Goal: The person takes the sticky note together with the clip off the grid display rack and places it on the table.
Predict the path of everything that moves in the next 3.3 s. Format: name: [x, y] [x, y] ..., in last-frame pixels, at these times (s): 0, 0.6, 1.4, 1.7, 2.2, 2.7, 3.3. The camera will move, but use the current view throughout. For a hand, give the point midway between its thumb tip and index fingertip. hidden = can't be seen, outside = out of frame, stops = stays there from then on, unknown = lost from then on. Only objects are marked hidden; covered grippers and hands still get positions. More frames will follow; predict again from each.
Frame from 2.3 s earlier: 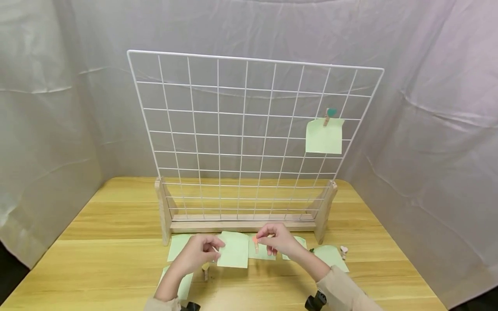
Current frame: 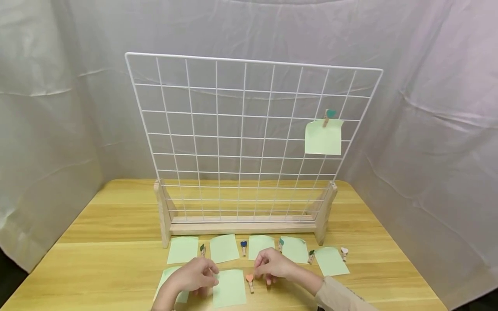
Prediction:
left hand: [221, 277] [232, 256] [246, 236] [253, 226] [265, 217] [271, 201] [283, 183]
right hand: [257, 270] [264, 249] [280, 218] [285, 209] [293, 193] [299, 177] [314, 158]

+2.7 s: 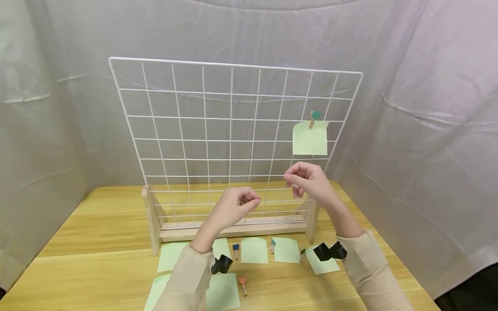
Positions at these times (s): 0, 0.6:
left hand: [262, 202] [273, 184]
right hand: [288, 178] [302, 159]

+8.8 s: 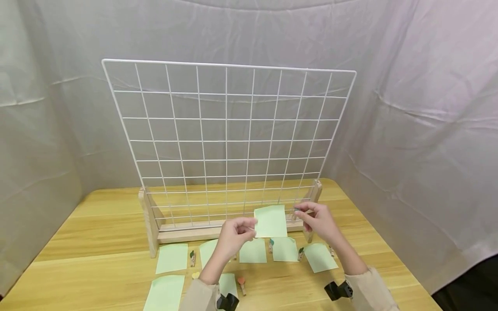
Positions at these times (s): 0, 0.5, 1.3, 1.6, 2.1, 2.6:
light green sticky note: [271, 222] [270, 233] [267, 251] [265, 256] [266, 267] [266, 274]
wooden clip with teal heart: [295, 213] [291, 226] [286, 242] [285, 246] [285, 259] [284, 265]
left hand: [258, 227] [257, 237] [255, 255] [255, 258] [256, 268] [257, 276]
right hand: [295, 211] [291, 222] [287, 237] [286, 242] [286, 253] [286, 260]

